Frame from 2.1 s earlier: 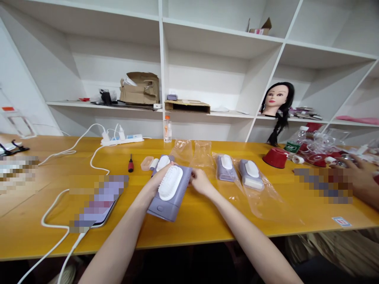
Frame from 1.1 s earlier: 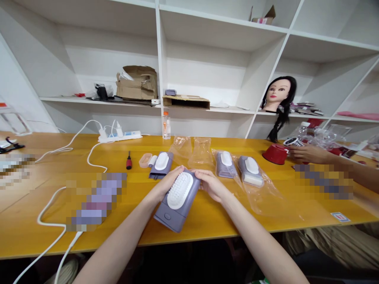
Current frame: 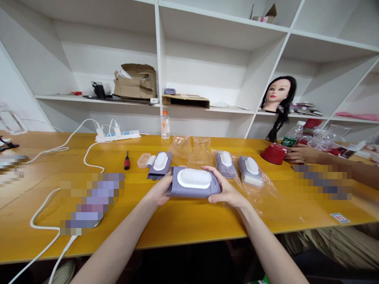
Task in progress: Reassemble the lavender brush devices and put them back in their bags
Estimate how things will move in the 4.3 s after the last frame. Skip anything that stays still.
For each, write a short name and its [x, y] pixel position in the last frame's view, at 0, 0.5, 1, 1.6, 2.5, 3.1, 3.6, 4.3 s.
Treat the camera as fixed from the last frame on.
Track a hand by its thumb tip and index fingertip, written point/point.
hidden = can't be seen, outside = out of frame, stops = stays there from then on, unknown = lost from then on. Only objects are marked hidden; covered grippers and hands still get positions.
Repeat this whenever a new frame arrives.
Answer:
lavender brush device body: [191, 183] [200, 178] [197, 180] [196, 184] [193, 188] [192, 186] [189, 188] [182, 179]
white oval brush attachment: [194, 178] [210, 167] [205, 168] [201, 173] [198, 181] [200, 179] [197, 186] [217, 158]
lavender end cap with clear tank: [215, 184] [219, 175] [217, 176] [216, 180] [217, 186] [216, 182] [213, 189] [208, 178]
left hand: [185, 174]/[188, 166] [192, 183]/[198, 163] [191, 168]/[196, 164] [192, 181]/[193, 167] [190, 184]/[192, 173] [187, 175]/[193, 171] [184, 173]/[193, 175] [174, 167]/[179, 166]
right hand: [210, 200]/[204, 169] [221, 181]/[208, 168] [218, 182]/[206, 168] [216, 185]/[209, 167] [207, 193]/[202, 173] [203, 193]/[201, 172] [200, 198]/[197, 180] [217, 161]/[217, 162]

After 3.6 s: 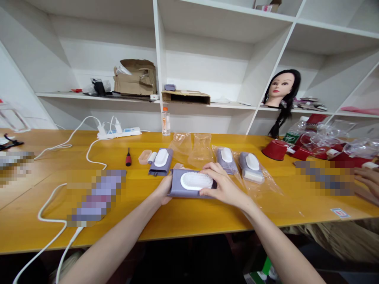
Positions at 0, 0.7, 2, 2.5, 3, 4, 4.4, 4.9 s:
lavender brush device body: [189, 184] [182, 175] [179, 165] [173, 156] [164, 158] [171, 152] [178, 151] [175, 150]
white oval brush attachment: [196, 181] [216, 154] hidden [205, 182] stops
lavender end cap with clear tank: [213, 185] [207, 174] [197, 186] [181, 177] [180, 176] [186, 168] [188, 169] [184, 170]
left hand: [184, 169]/[193, 171] [174, 163]/[179, 163] [150, 149]/[171, 150] [167, 158]/[166, 151] [177, 160]/[165, 153] [187, 157]/[167, 150] [194, 162]/[173, 145] [187, 157]/[172, 147]
right hand: [199, 193]/[197, 176] [217, 157]/[217, 159] [197, 188]/[194, 180] [172, 182]/[176, 170] [172, 180]/[179, 171] [180, 171]/[183, 167] [183, 173]/[184, 172] [175, 174]/[181, 168]

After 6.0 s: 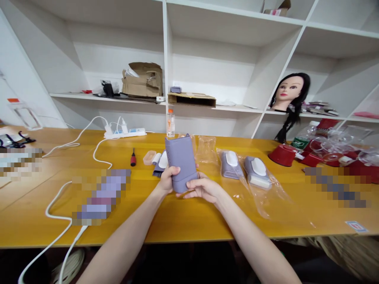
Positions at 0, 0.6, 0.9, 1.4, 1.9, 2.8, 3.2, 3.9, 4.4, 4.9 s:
lavender brush device body: [181, 159] [183, 160] [176, 154] [180, 158] [177, 157] [170, 160] [171, 158] [168, 157] [169, 158] [178, 154]
lavender end cap with clear tank: [186, 185] [185, 185] [185, 177] [194, 172] [192, 174] [187, 174] [186, 176] [188, 173] [187, 175] [194, 173]
left hand: [180, 169]/[191, 156] [177, 157]/[193, 159] [174, 153]/[184, 153] [189, 160]/[175, 154] [187, 159]/[179, 157] [185, 160]/[181, 157] [184, 159]/[181, 159] [184, 162]/[179, 154] [182, 158]/[179, 157] [190, 160]/[180, 157]
right hand: [186, 187]/[181, 180] [186, 189]/[186, 186] [186, 179]/[186, 173] [191, 177]/[195, 168] [184, 180]/[192, 175] [188, 178]/[191, 171] [188, 180]/[190, 175] [189, 175]/[190, 165] [184, 179]/[190, 170] [185, 176]/[195, 170]

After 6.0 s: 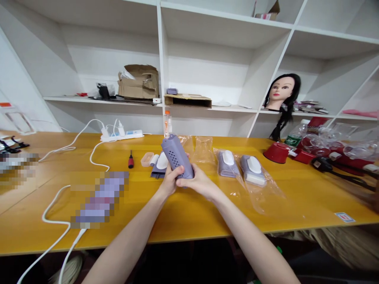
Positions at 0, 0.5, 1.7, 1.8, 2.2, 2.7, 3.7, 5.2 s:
lavender brush device body: [176, 155] [175, 159] [175, 161] [175, 161] [175, 162] [174, 160] [178, 165] [178, 163]
lavender end cap with clear tank: [186, 173] [185, 177] [186, 179] [186, 179] [186, 180] [185, 180] [186, 189] [189, 181]
right hand: [177, 181]/[182, 166] [176, 190]/[186, 162] [177, 192]/[185, 170] [177, 192]/[185, 169] [177, 194]/[185, 169] [179, 191]/[184, 167] [189, 188]/[182, 183] [181, 191]/[190, 174]

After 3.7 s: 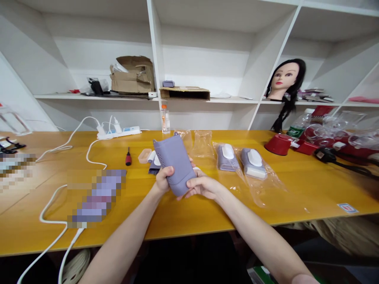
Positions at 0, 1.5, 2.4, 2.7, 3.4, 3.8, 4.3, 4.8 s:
lavender brush device body: [174, 161] [174, 159] [165, 160] [165, 161] [166, 159] [171, 157] stops
lavender end cap with clear tank: [183, 185] [186, 176] [186, 176] [188, 177] [185, 176] [185, 178] [185, 173] [184, 174]
left hand: [173, 166]/[184, 157] [181, 159]/[181, 154] [167, 158]/[176, 153] [166, 159]/[173, 151] [168, 161]/[174, 149] [170, 155]/[173, 150] [179, 154]/[173, 149] [175, 163]/[178, 151]
right hand: [185, 184]/[179, 179] [178, 187]/[188, 170] [174, 186]/[187, 166] [173, 186]/[187, 167] [173, 186]/[186, 163] [182, 179]/[179, 171] [176, 183]/[185, 165] [172, 188]/[183, 162]

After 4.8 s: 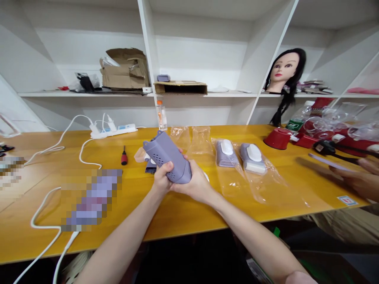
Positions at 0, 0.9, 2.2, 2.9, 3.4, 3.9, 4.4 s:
lavender brush device body: [165, 155] [172, 161] [164, 159] [160, 158] [163, 158] [163, 158] [161, 155]
lavender end cap with clear tank: [182, 173] [178, 192] [181, 175] [181, 171] stops
left hand: [172, 162]/[175, 149] [164, 174]/[179, 154] [176, 156]/[162, 150] [168, 152]/[159, 149] [171, 152]/[161, 150] [171, 152]/[162, 149] [167, 157]/[168, 147]
right hand: [170, 188]/[181, 160] [179, 195]/[177, 177] [180, 178]/[184, 172] [181, 176]/[183, 169] [180, 176]/[182, 167] [182, 175]/[183, 168] [171, 186]/[180, 158]

